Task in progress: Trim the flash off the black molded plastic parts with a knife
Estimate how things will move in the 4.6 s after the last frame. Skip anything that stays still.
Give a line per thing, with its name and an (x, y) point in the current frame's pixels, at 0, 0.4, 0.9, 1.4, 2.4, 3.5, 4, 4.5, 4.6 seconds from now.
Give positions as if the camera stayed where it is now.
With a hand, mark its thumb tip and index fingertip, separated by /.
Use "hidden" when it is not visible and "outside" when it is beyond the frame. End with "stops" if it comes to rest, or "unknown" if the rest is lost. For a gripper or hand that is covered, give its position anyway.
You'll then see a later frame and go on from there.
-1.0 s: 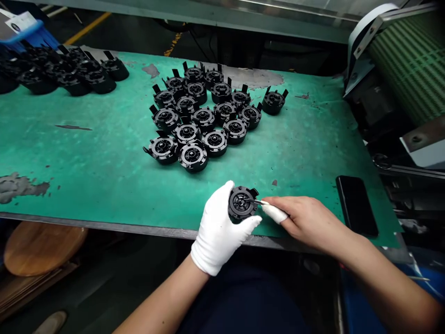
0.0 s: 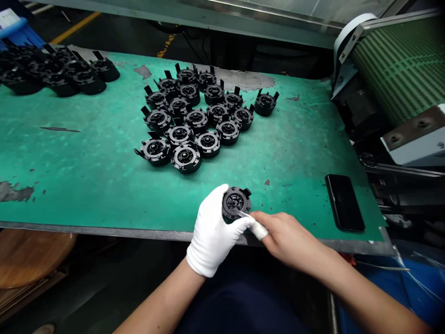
slim metal utility knife: (250, 218) (251, 204) (251, 204) (251, 199) (264, 210) (260, 208) (258, 212) stops
left hand: (250, 217)/(227, 187) (251, 217)/(230, 188) (252, 218)/(235, 192) (253, 213)/(239, 192) (254, 215)/(234, 194) (242, 215)/(251, 184) (244, 213)/(255, 187) (241, 214)/(254, 191) (241, 214)/(255, 191)
right hand: (263, 228)/(248, 224) (267, 211)/(254, 201) (265, 213)/(255, 202) (264, 206)/(254, 196) (275, 221)/(264, 211) (274, 209)/(262, 206) (280, 212)/(261, 209) (279, 218)/(263, 212) (279, 218)/(263, 211)

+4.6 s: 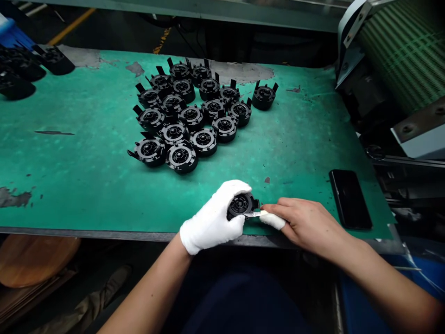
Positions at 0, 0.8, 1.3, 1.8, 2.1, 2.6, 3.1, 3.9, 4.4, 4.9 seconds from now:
round black molded plastic part: (241, 205) (240, 206) (238, 210) (238, 212) (239, 212) (239, 212) (234, 212) (231, 217) (225, 218) (227, 217)
slim metal utility knife: (259, 213) (262, 206) (257, 225) (253, 226) (254, 221) (255, 225) (263, 224) (270, 218) (251, 219) (250, 213)
left hand: (239, 215)/(252, 191) (246, 214)/(246, 189) (256, 229)/(230, 191) (254, 228)/(232, 193) (256, 228)/(232, 193) (253, 228)/(235, 191) (237, 235)/(224, 192) (223, 217)/(224, 198) (245, 239)/(221, 192) (244, 233)/(225, 195)
right hand: (279, 217)/(262, 210) (277, 213)/(266, 205) (272, 240)/(253, 230) (273, 240)/(252, 228) (272, 235)/(253, 224) (272, 235)/(257, 235) (277, 235)/(260, 229) (290, 230)/(266, 219) (266, 223)/(252, 216) (266, 216)/(252, 209)

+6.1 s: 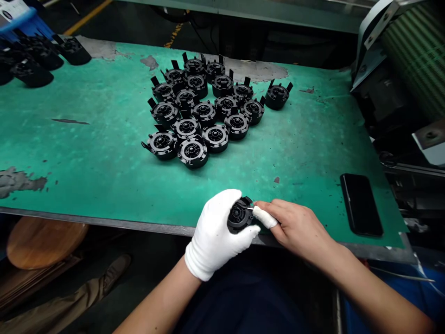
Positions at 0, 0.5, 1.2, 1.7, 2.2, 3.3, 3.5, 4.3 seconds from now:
round black molded plastic part: (239, 214) (241, 214) (242, 213) (244, 211) (252, 211) (251, 209) (251, 208) (256, 208)
slim metal utility knife: (254, 210) (253, 204) (263, 210) (266, 212) (272, 218) (292, 235) (294, 229) (293, 217)
left hand: (253, 227)/(245, 202) (257, 224)/(248, 201) (256, 224)/(243, 193) (256, 227)/(250, 191) (259, 232)/(265, 196) (257, 224)/(253, 219) (258, 223)/(261, 210) (263, 227)/(261, 205)
right hand: (266, 216)/(254, 207) (268, 212)/(255, 200) (277, 220)/(264, 215) (287, 222)/(268, 218) (287, 223)/(272, 224) (295, 241)/(286, 244) (297, 236)/(286, 238) (296, 227)/(284, 220)

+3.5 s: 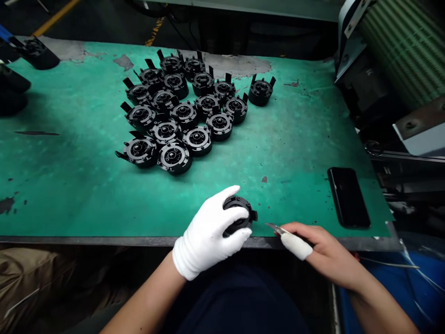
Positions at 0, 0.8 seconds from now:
slim metal utility knife: (282, 231) (282, 218)
right hand: (285, 239)/(275, 241) (284, 229)/(274, 221)

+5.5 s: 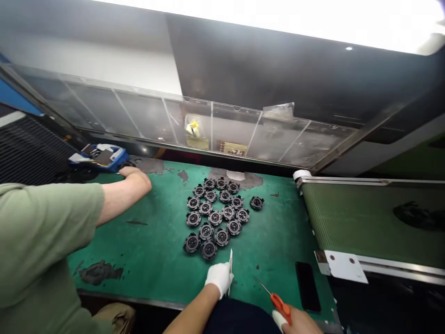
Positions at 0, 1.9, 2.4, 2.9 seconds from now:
slim metal utility knife: (230, 271) (227, 280) stops
orange air blow gun: (280, 305) (245, 259) (214, 249) (225, 227)
right hand: (277, 316)/(277, 315) (241, 266)/(247, 272) (212, 253)/(219, 258) (221, 235)/(227, 239)

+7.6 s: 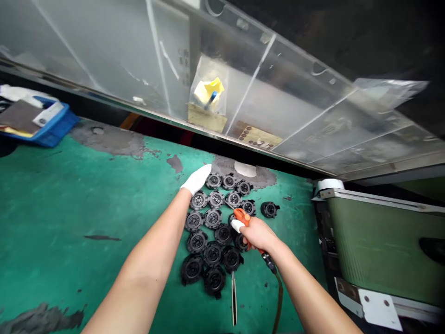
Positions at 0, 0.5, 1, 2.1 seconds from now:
orange air blow gun: (242, 218) (257, 202) (248, 209) (298, 237)
right hand: (235, 228)/(240, 236) (248, 218)/(261, 225) (246, 219)/(251, 226) (295, 244)/(290, 244)

